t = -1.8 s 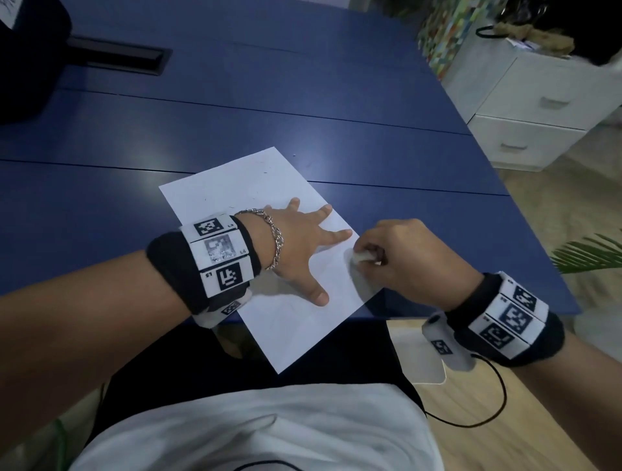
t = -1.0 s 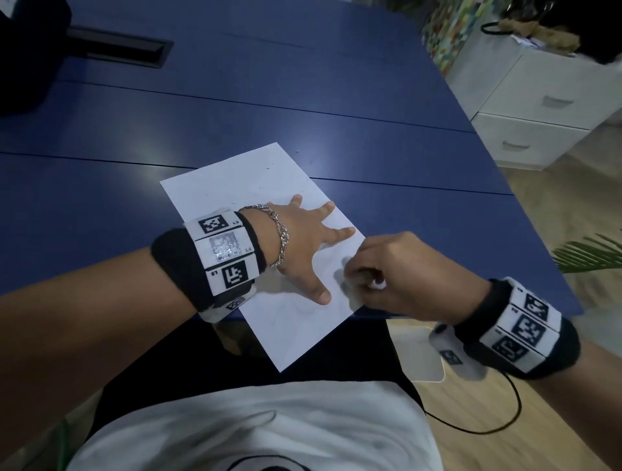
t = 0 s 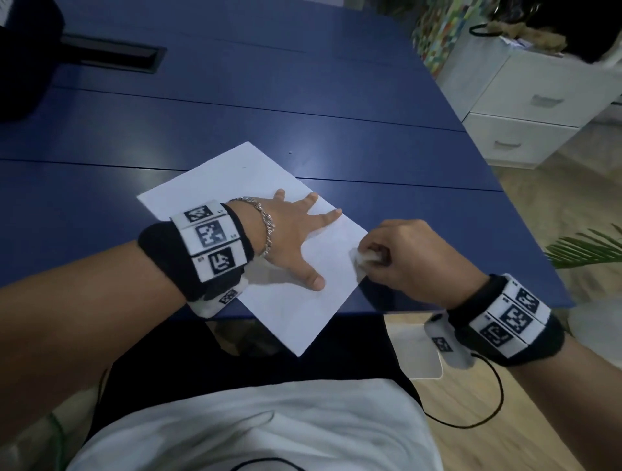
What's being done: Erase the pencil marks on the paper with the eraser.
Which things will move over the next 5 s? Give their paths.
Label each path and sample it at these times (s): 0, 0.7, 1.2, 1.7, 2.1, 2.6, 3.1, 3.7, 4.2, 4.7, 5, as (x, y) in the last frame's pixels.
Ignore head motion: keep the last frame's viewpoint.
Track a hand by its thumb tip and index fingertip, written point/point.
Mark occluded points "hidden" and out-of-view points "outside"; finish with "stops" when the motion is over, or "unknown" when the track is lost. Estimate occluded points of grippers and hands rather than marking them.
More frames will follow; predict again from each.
white sheet of paper: (266, 239) (264, 232) (263, 232) (263, 231) (263, 231) (263, 232) (264, 231) (264, 232) (263, 229) (259, 213) (259, 213)
small white eraser: (366, 257) (337, 257) (340, 243) (341, 257) (350, 249) (350, 254) (330, 259) (350, 259) (334, 275) (322, 264) (320, 247)
left hand: (321, 292)/(339, 212) (283, 297)/(334, 221) (283, 296)/(336, 219) (285, 294)/(334, 217) (285, 294)/(334, 217) (286, 295)/(334, 216) (286, 295)/(336, 216) (286, 294)/(334, 214) (287, 292)/(334, 214) (286, 285)/(324, 222) (285, 285)/(319, 214)
right hand: (369, 263)/(374, 268) (335, 260)/(343, 266) (345, 250)/(347, 253) (346, 262)/(351, 269) (358, 255)/(358, 259) (355, 259)/(358, 267) (336, 269)/(343, 274) (354, 264)/(358, 271) (337, 286)/(344, 288) (323, 273)/(331, 278) (322, 255)/(329, 258)

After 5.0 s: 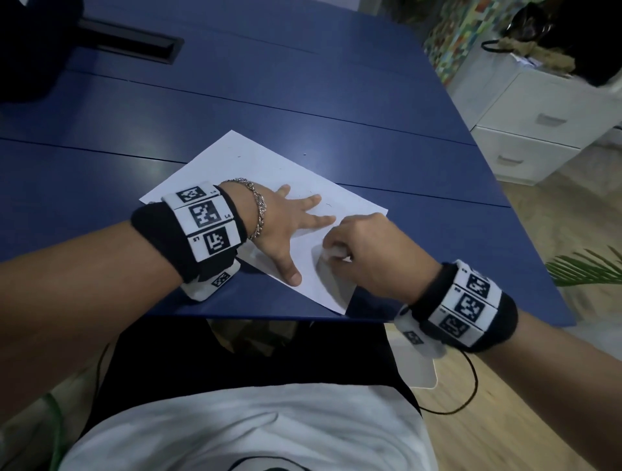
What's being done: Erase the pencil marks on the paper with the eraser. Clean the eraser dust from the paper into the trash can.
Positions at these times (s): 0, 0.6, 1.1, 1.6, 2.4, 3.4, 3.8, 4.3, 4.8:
white sheet of paper: (274, 213) (274, 212) (275, 212) (275, 212) (275, 218) (279, 222) (274, 233) (258, 277) (271, 364)
small white eraser: (336, 252) (338, 247) (340, 259) (354, 252) (359, 262) (417, 244) stops
left hand: (296, 287)/(332, 217) (297, 286)/(333, 216) (295, 286)/(332, 215) (296, 286)/(333, 215) (289, 290)/(331, 217) (219, 183)/(190, 169) (204, 188)/(180, 171) (148, 237)/(154, 245) (164, 334)/(169, 327)
right hand: (336, 259)/(344, 264) (341, 255)/(340, 259) (346, 268)/(350, 271) (359, 261)/(356, 264) (367, 263)/(362, 262) (337, 328)/(342, 273) (349, 320)/(342, 293) (407, 344)/(384, 312) (401, 372)/(385, 364)

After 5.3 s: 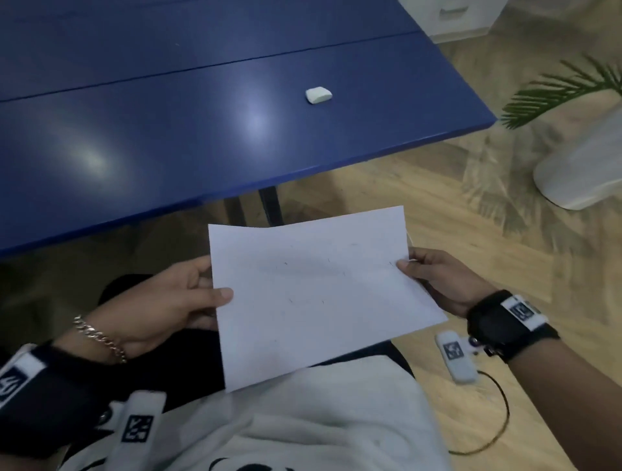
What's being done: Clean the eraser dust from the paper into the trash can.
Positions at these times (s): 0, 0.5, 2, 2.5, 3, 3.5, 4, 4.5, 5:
white sheet of paper: (316, 291) (335, 239) (340, 225) (340, 227) (345, 224) (345, 229) (376, 248) (262, 135) (167, 146)
left hand: (234, 296)/(251, 268) (305, 230)/(307, 226) (312, 193)/(309, 196) (321, 202)/(316, 209) (330, 218)/(321, 215) (330, 207)/(321, 215) (350, 233)/(352, 236) (199, 183)/(213, 156) (85, 139)/(69, 109)
right hand: (401, 265)/(388, 262) (381, 240)/(373, 239) (380, 224)/(384, 225) (383, 235)/(384, 243) (367, 208)/(379, 195) (386, 226)/(395, 214) (412, 233)/(413, 240) (334, 116)/(314, 112) (219, 121)/(221, 77)

